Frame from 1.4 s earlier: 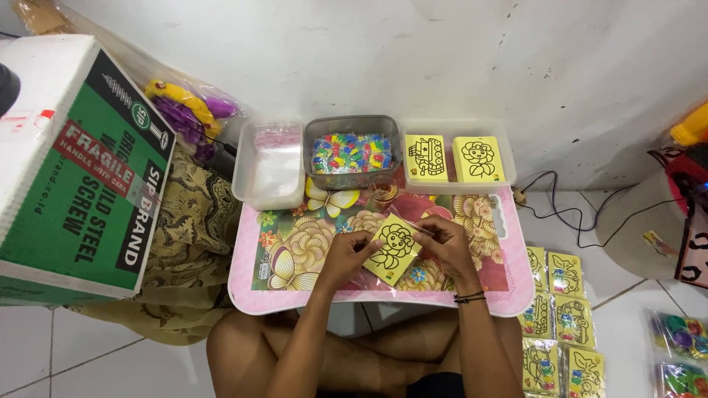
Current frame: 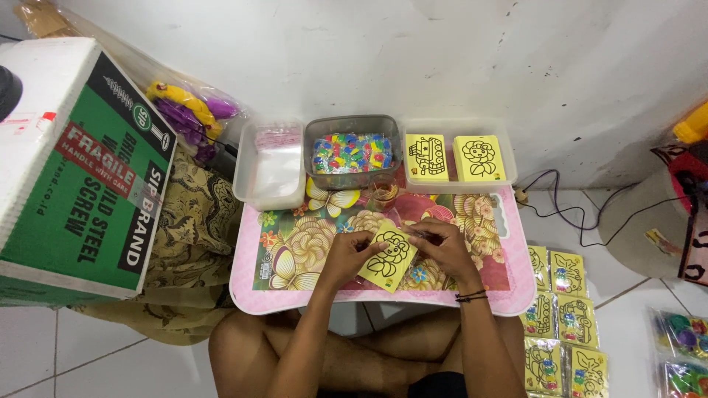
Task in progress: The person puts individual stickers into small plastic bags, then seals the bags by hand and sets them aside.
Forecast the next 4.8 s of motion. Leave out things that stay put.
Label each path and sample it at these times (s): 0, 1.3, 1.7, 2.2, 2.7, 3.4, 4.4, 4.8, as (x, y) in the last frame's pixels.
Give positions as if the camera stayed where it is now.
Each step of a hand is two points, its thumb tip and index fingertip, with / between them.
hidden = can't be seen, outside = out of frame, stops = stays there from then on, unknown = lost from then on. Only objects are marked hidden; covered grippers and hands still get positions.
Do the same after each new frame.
yellow flower picture card: (388, 256) (384, 266) (383, 265) (376, 266) (376, 267) (377, 267) (377, 260) (379, 261)
left hand: (389, 248)/(377, 257) (383, 247)/(378, 253) (382, 248)/(376, 251) (373, 247)/(367, 252) (375, 249)/(370, 253) (377, 248)/(372, 253) (375, 241)/(369, 247) (376, 241)/(371, 248)
right hand: (406, 240)/(406, 232) (413, 242)/(411, 239) (445, 214)/(438, 210) (409, 204)/(382, 194) (389, 208)/(383, 200) (396, 200)/(390, 197) (423, 227)/(429, 227) (449, 212)/(452, 222)

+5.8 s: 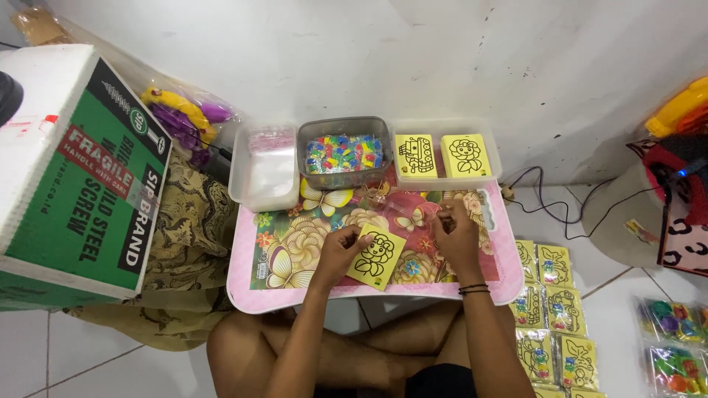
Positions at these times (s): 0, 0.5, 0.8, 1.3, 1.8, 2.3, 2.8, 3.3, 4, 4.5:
yellow flower picture card: (375, 256) (376, 256) (376, 256) (376, 257) (377, 257) (377, 261) (377, 258) (377, 259) (376, 255) (371, 243)
clear plastic bag: (385, 243) (386, 243) (386, 243) (386, 243) (386, 244) (385, 247) (386, 244) (385, 246) (384, 242) (372, 228)
thin wooden stick: (442, 215) (443, 215) (443, 215) (444, 215) (447, 217) (434, 207) (416, 214) (405, 219) hidden hidden
left hand: (373, 237)/(369, 246) (374, 239)/(370, 245) (376, 242)/(371, 243) (375, 242)/(370, 243) (375, 240)/(371, 244) (374, 244)/(368, 249) (375, 240)/(370, 248) (373, 239)/(369, 247) (374, 237)/(368, 247) (359, 224)/(363, 230)
right hand: (432, 219)/(439, 206) (433, 217)/(432, 213) (437, 214)/(438, 208) (438, 215)/(437, 214) (439, 218)/(455, 201) (423, 208)/(433, 198) (414, 218)/(421, 203) (403, 226)/(405, 216) (416, 218)/(398, 213) (392, 238)/(404, 193)

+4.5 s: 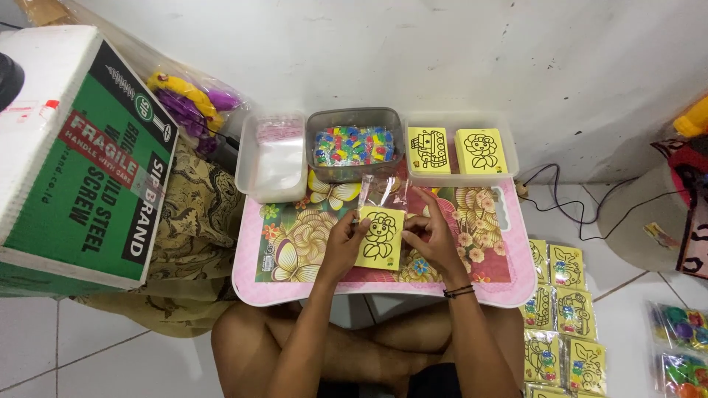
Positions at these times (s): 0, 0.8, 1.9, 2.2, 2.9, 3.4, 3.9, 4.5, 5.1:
yellow flower picture card: (381, 238) (378, 227) (377, 227) (377, 227) (379, 228) (378, 226) (377, 230) (381, 232) (369, 218)
clear plastic bag: (382, 223) (379, 215) (378, 215) (378, 215) (380, 216) (379, 214) (379, 218) (382, 220) (367, 208)
left hand: (369, 219)/(373, 224) (368, 229)/(361, 204) (387, 236)/(364, 200) (384, 236)/(363, 200) (394, 238)/(364, 201) (380, 238)/(361, 200) (375, 244)/(360, 206) (379, 247)/(363, 204) (372, 231)/(342, 196)
right hand: (403, 234)/(416, 188) (403, 241)/(407, 192) (397, 241)/(407, 190) (395, 241)/(409, 189) (395, 243)/(405, 187) (399, 238)/(415, 186) (415, 221)/(428, 186) (402, 147)/(396, 138) (367, 144)/(358, 138)

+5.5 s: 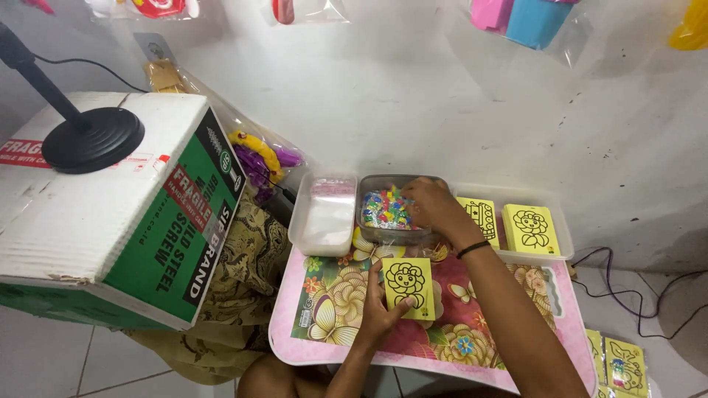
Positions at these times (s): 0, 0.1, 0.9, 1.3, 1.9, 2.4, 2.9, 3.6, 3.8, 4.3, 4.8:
yellow flower picture card: (408, 287) (408, 288) (416, 323) (418, 330) (417, 331) (418, 334) (421, 338) (429, 321) (425, 321) stops
clear plastic bag: (407, 276) (407, 277) (427, 308) (431, 316) (430, 320) (431, 325) (435, 331) (443, 321) (440, 320) stops
small multicolored packet: hidden (416, 199) hidden hidden (451, 305) (437, 305) (433, 319) (437, 307) (433, 306) (431, 306) (426, 312)
left hand: (411, 302)/(382, 260) (412, 303)/(383, 261) (410, 320)/(411, 284) (412, 329)/(420, 293) (412, 329)/(423, 290) (416, 334)/(429, 293) (418, 338)/(434, 297) (422, 317)/(417, 323) (422, 319)/(415, 323) (416, 317)/(412, 321) (415, 319)/(410, 322)
right hand: (409, 207)/(403, 197) (419, 208)/(413, 196) (462, 288)/(465, 279) (477, 282)/(477, 273) (457, 293)/(454, 284) (438, 308)/(446, 274) (440, 325)/(434, 286) (440, 313)/(441, 287) (448, 308)/(439, 291) (441, 311)/(441, 306) (439, 314)/(437, 307)

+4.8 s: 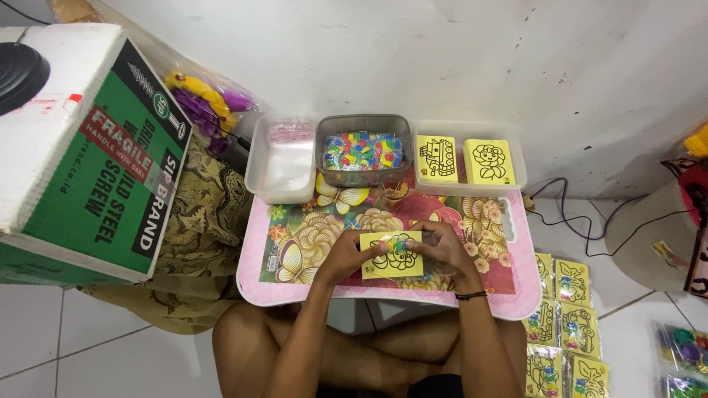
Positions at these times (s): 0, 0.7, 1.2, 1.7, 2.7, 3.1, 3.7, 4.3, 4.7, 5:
yellow flower picture card: (392, 254) (392, 254) (393, 255) (386, 232) stops
clear plastic bag: (405, 253) (406, 254) (408, 254) (394, 223) (387, 222) stops
small multicolored packet: (395, 244) (392, 244) (391, 244) (376, 229) stops
left hand: (384, 251)/(379, 254) (386, 251)/(378, 257) (384, 252)/(384, 251) (379, 238)/(371, 224) (386, 247)/(379, 225) stops
right hand: (407, 245)/(405, 239) (403, 246)/(407, 242) (399, 243)/(405, 235) (432, 224)/(419, 221) (405, 240)/(406, 239) stops

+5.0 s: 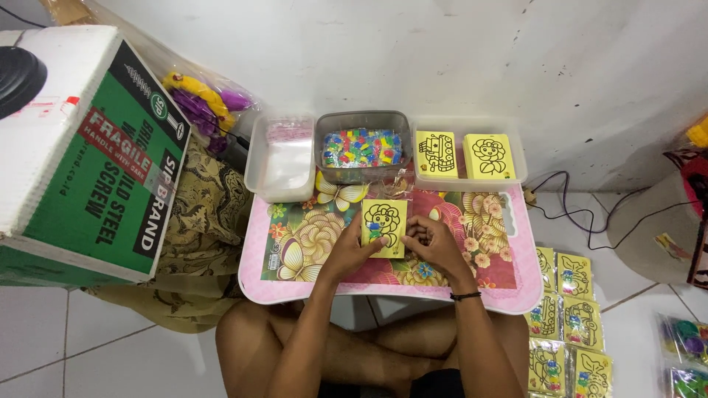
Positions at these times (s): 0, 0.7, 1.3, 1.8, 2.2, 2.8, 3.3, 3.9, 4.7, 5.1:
yellow flower picture card: (383, 229) (384, 228) (389, 232) (395, 226) (397, 225) (393, 237) (395, 246) stops
clear plastic bag: (385, 216) (386, 216) (388, 221) (393, 215) (395, 214) (392, 225) (395, 234) (393, 239) (393, 238) (396, 244)
small multicolored packet: (374, 231) (375, 230) (383, 242) (388, 236) (389, 235) (386, 247) (386, 256) stops
left hand: (383, 242)/(378, 221) (385, 240)/(378, 223) (369, 220)/(378, 231) (374, 232)/(378, 225) (376, 231)/(379, 223) (370, 224)/(372, 214) (370, 225)/(363, 204) (370, 223)/(367, 210) (369, 221)/(371, 212) (370, 222)/(373, 221)
right hand: (402, 238)/(405, 232) (401, 239)/(403, 229) (412, 236)/(412, 228) (418, 229)/(417, 221) (416, 228)/(413, 223) (416, 227)/(419, 197) (414, 232)/(427, 187) (411, 233)/(409, 211) (412, 231)/(411, 215) (414, 231)/(411, 217)

